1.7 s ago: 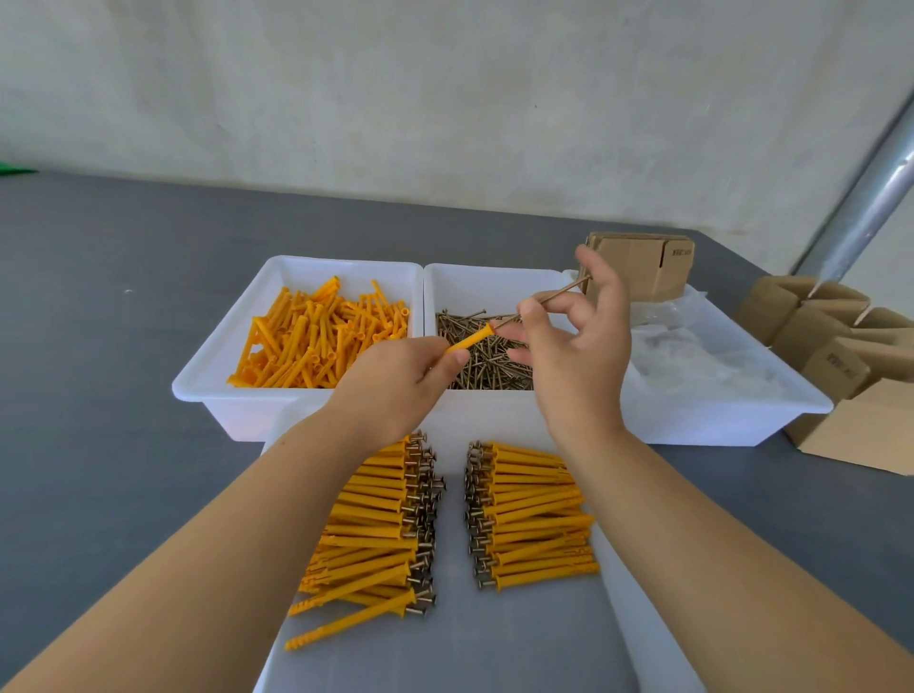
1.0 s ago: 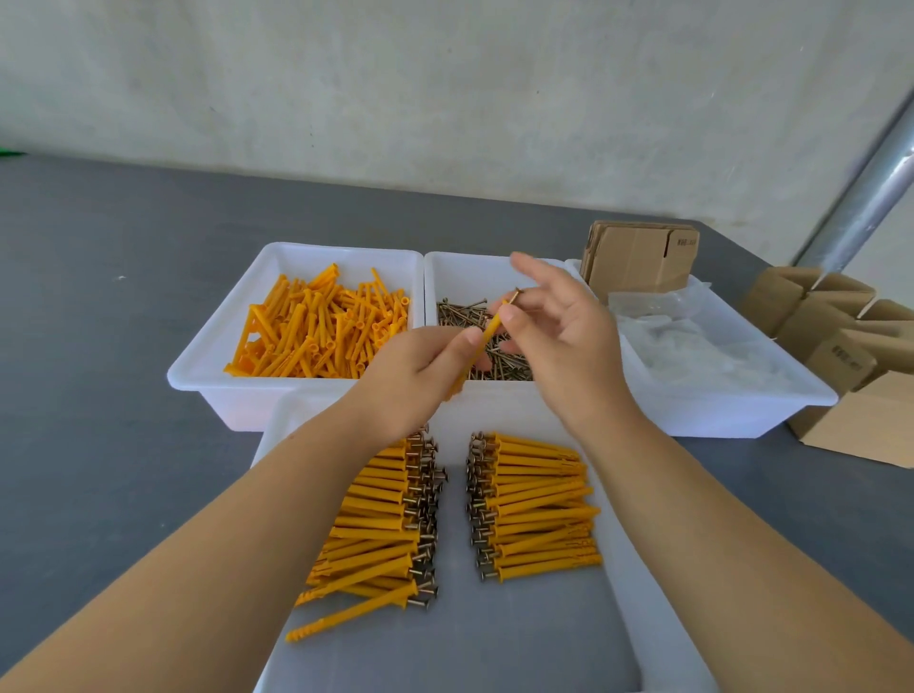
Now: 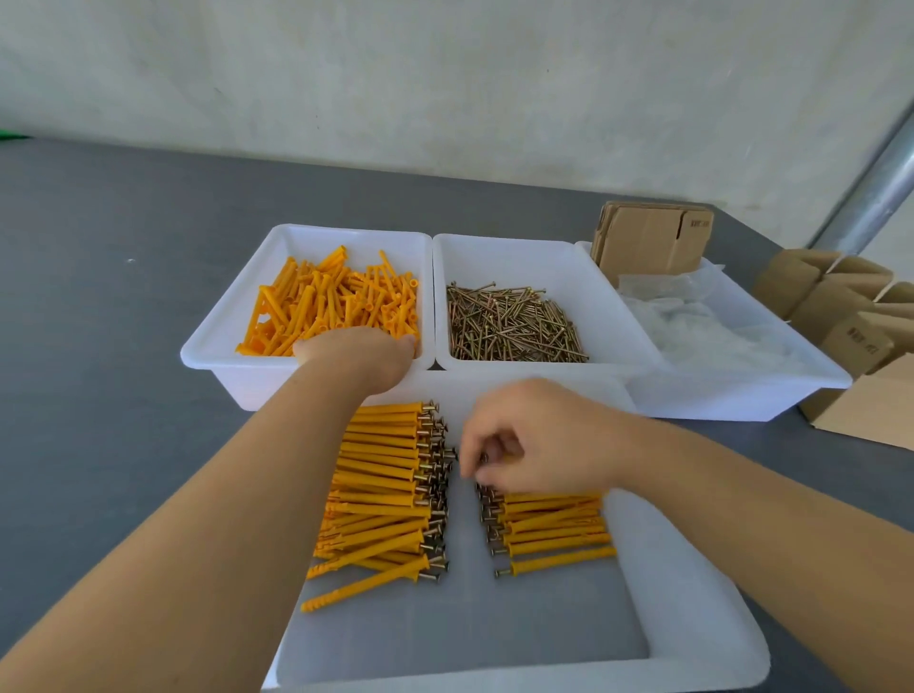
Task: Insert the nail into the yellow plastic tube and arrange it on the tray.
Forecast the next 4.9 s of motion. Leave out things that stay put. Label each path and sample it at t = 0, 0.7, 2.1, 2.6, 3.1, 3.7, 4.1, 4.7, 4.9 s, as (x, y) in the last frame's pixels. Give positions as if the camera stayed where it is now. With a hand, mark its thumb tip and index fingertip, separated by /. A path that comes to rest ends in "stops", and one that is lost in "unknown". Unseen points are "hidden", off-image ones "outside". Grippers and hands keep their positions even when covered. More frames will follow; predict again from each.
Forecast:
yellow plastic tube: hidden hidden hidden (363, 296) (406, 331) (469, 382) (520, 424) hidden hidden
long metal nail: hidden hidden (529, 329) (528, 330) (525, 314) (502, 329) (537, 361) hidden hidden
left hand: (404, 331)/(364, 346) (410, 335)/(368, 362) (377, 355)/(383, 336) (356, 299)/(375, 281) (475, 326)/(493, 328) (488, 341)/(491, 322) (535, 372)/(544, 353) (520, 482)/(533, 488) (526, 496)/(537, 492)
right hand: (485, 474)/(464, 482) (512, 364)/(512, 364) (546, 290)/(539, 290) (547, 292)/(537, 292) (568, 283)/(556, 281) (522, 302)/(503, 295) (587, 277)/(563, 269) (583, 282)/(562, 280) (577, 284)/(557, 284)

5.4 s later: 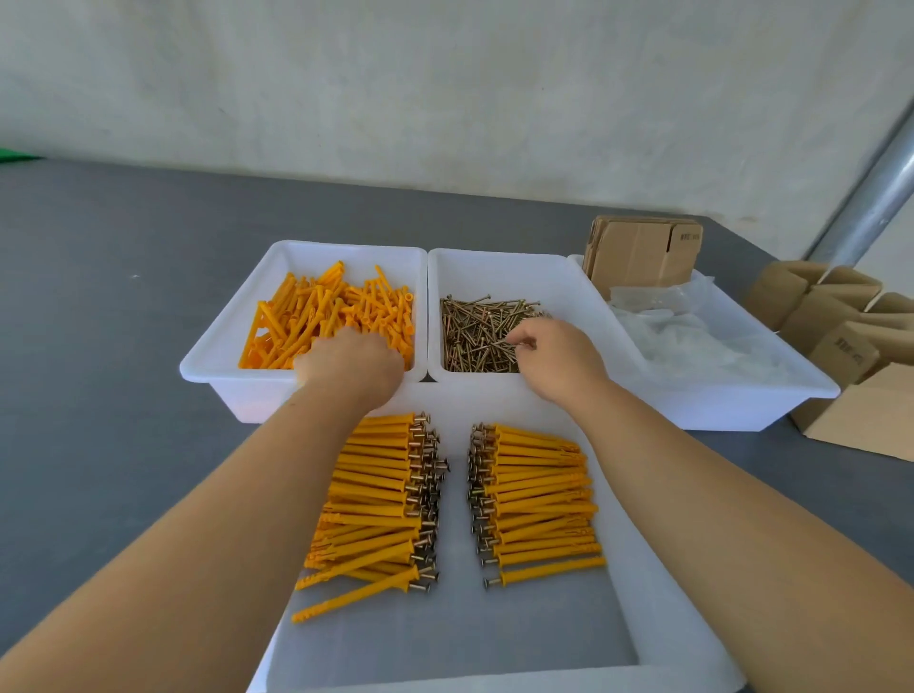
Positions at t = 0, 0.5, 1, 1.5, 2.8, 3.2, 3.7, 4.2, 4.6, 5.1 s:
yellow plastic tube: hidden hidden hidden (386, 314) (469, 333) (474, 345) (468, 359) (461, 375) (547, 454) hidden
long metal nail: hidden hidden hidden (494, 345) (514, 311) (508, 315) (502, 311) (487, 324) (511, 439) hidden
left hand: (381, 343)/(371, 360) (386, 348)/(363, 366) (366, 343)/(376, 358) (400, 312)/(389, 313) (475, 330)/(489, 344) (471, 340)/(483, 371) (470, 340)/(482, 367) (484, 335)/(481, 352) (525, 441)/(527, 434) (547, 446)/(523, 442)
right hand: (523, 342)/(502, 332) (508, 366)/(513, 384) (492, 369)/(498, 368) (506, 339)/(503, 332) (541, 286)/(525, 271) (549, 270)/(530, 258) (538, 270)/(521, 258) (514, 260)/(486, 259) (567, 264)/(541, 269) (538, 295)/(529, 313)

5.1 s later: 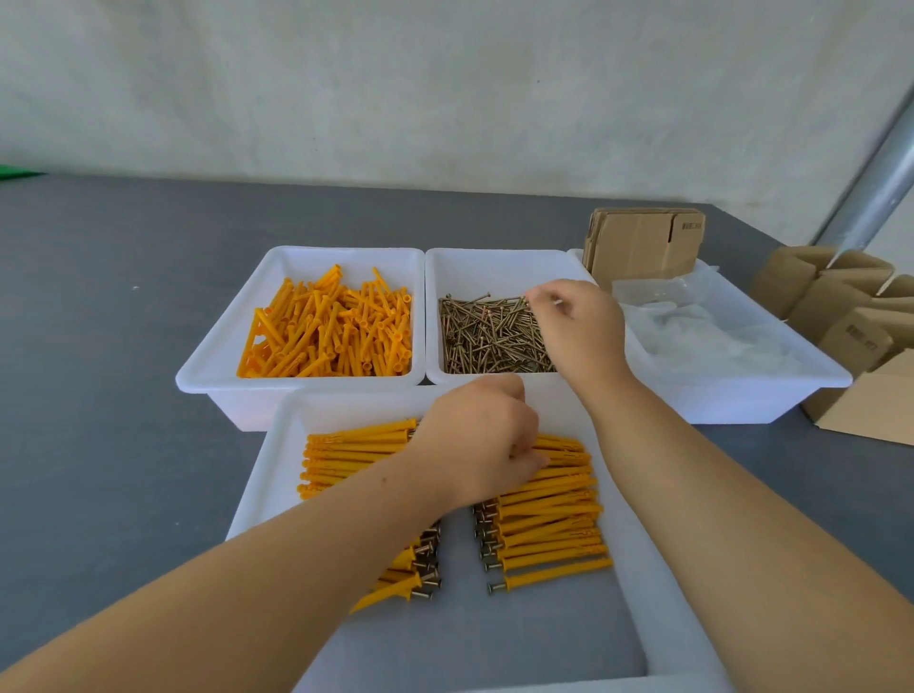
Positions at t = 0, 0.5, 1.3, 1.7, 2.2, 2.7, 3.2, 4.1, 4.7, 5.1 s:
yellow plastic tube: hidden hidden hidden (385, 324) hidden hidden hidden (557, 512) (548, 513) (548, 513)
long metal nail: hidden hidden (497, 342) (515, 322) (454, 321) (446, 336) hidden hidden hidden hidden
left hand: (549, 447)/(525, 444) (409, 339)/(377, 381) (375, 338)/(382, 331) (394, 330)/(392, 255) (438, 336)/(440, 319) (444, 343)/(441, 328) (455, 348)/(443, 283) (525, 506)/(533, 510) (514, 388)/(494, 388) (392, 346)/(366, 386)
right hand: (536, 292)/(527, 312) (511, 363)/(526, 380) (514, 328)/(515, 323) (526, 284)/(524, 286) (469, 318)/(450, 308) (458, 336)/(449, 335) (468, 307)/(427, 282) (553, 282)/(537, 285) (507, 362)/(514, 383) (506, 361)/(511, 380)

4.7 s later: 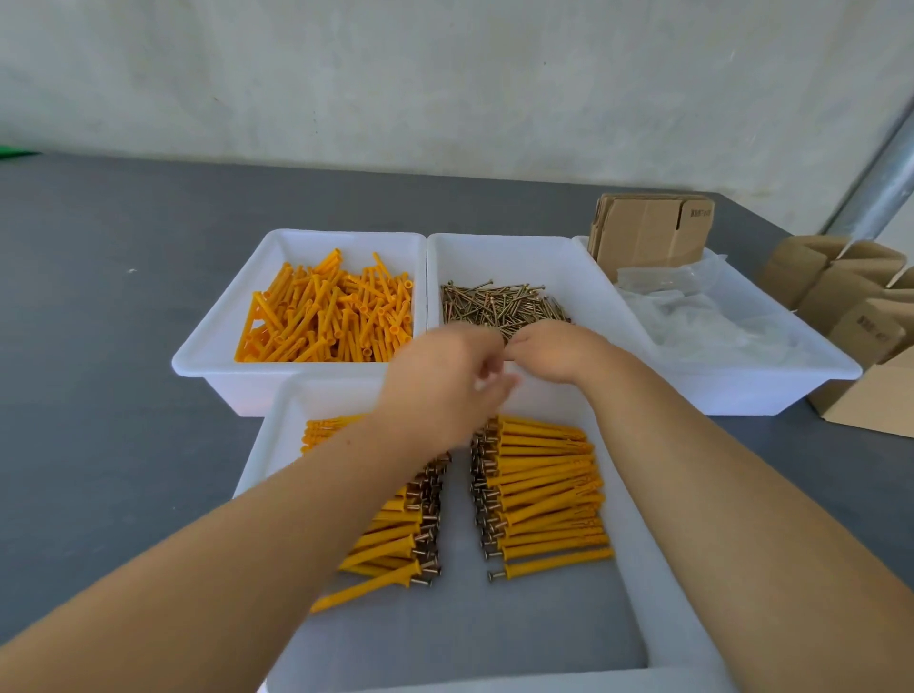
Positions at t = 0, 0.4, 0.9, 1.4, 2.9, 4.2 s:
yellow plastic tube: hidden hidden hidden (410, 301) (445, 288) (449, 366)
long metal nail: hidden hidden hidden (501, 350) (503, 278) (475, 301)
left hand: (517, 375)/(497, 376) (393, 332)/(366, 372) (394, 336)/(374, 366) (429, 315)/(422, 297) (441, 290)/(457, 293) (478, 309)/(486, 327)
right hand: (509, 349)/(517, 371) (509, 348)/(513, 368) (494, 342)/(500, 350) (498, 349)/(507, 344) (489, 273)/(461, 292) (507, 242)/(477, 271)

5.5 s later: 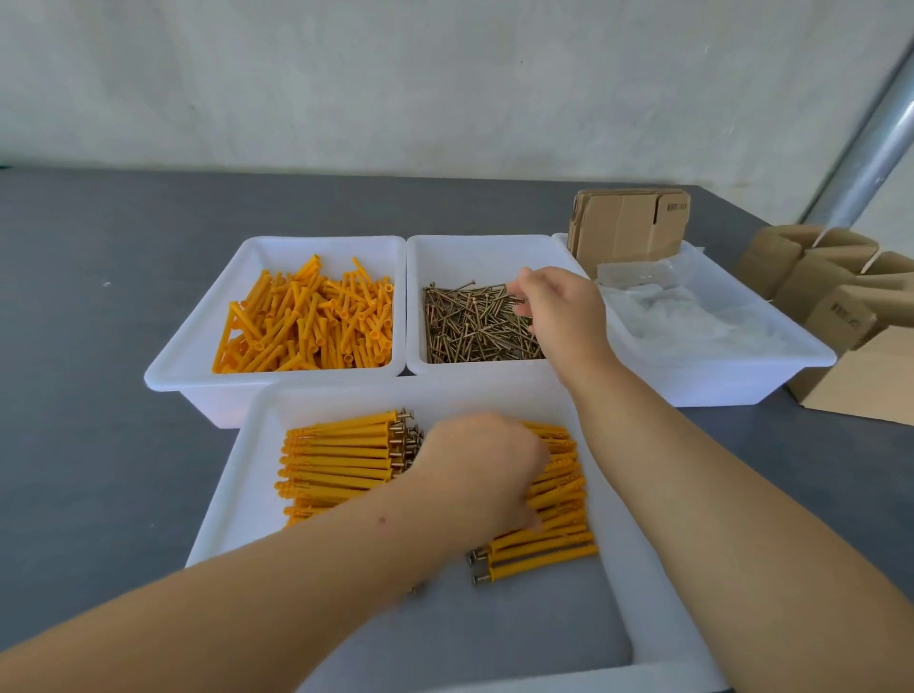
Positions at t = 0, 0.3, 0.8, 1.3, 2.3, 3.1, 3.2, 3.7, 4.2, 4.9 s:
yellow plastic tube: hidden hidden hidden (372, 309) (437, 323) (424, 328) (430, 338) (461, 391) (496, 451) (541, 478)
long metal nail: hidden hidden hidden hidden (489, 334) (476, 320) (476, 305) (458, 310) (485, 401) hidden
left hand: (540, 509)/(513, 482) (407, 325)/(401, 321) (373, 340)/(343, 368) (344, 328)/(349, 291) (418, 296)/(425, 316) (413, 338)/(445, 307) (422, 322)/(452, 324) (436, 334)/(461, 332) (486, 403)/(492, 388) (509, 498)/(501, 479)
right hand: (524, 274)/(508, 297) (479, 344)/(484, 350) (482, 354)/(496, 370) (457, 353)/(471, 358) (490, 275)/(468, 284) (490, 265)/(469, 268) (501, 255)/(482, 259) (481, 265)/(459, 267) (525, 254)/(489, 275) (531, 262)/(498, 285)

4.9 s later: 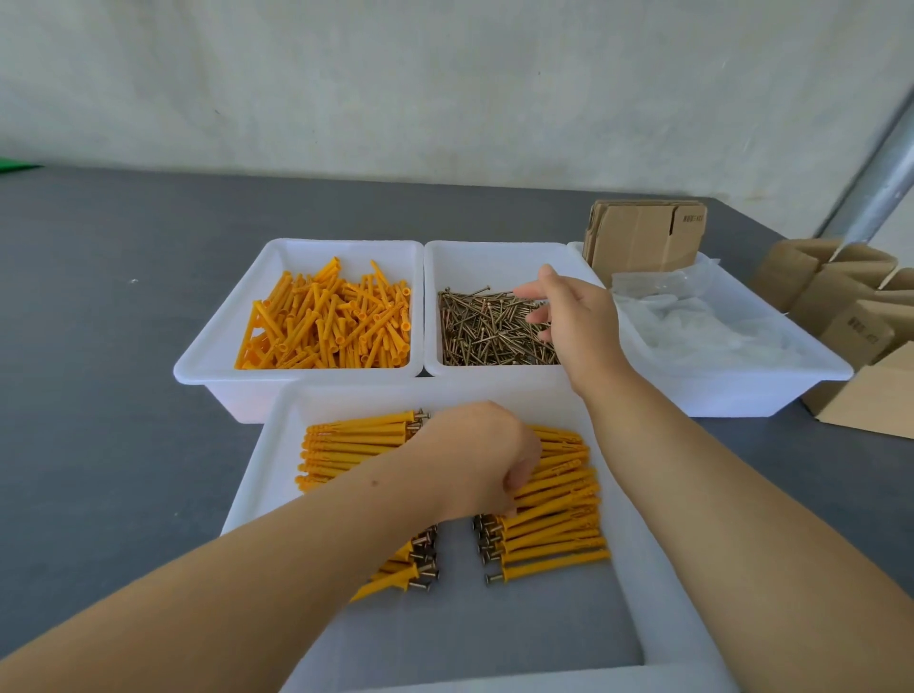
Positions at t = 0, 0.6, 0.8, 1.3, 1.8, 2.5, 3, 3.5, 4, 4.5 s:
yellow plastic tube: hidden hidden hidden hidden hidden hidden hidden hidden (447, 375) (419, 376)
long metal nail: hidden hidden hidden (489, 336) (515, 294) (508, 298) (500, 304) (516, 284) (458, 301) (485, 283)
left hand: (523, 499)/(516, 481) (406, 329)/(389, 337) (396, 339)/(368, 378) (392, 335)/(368, 369) (372, 347)/(333, 348) (384, 357)/(363, 330) (341, 345)/(359, 344) (402, 258)/(415, 248) (448, 318)/(455, 305) (442, 316)/(438, 298)
right hand: (549, 269)/(516, 291) (512, 356)/(518, 375) (506, 361)/(514, 374) (512, 336)/(507, 339) (536, 307)/(527, 307) (531, 309)/(522, 309) (529, 313)/(519, 313) (536, 305)/(521, 298) (495, 312)/(479, 295) (467, 320)/(465, 290)

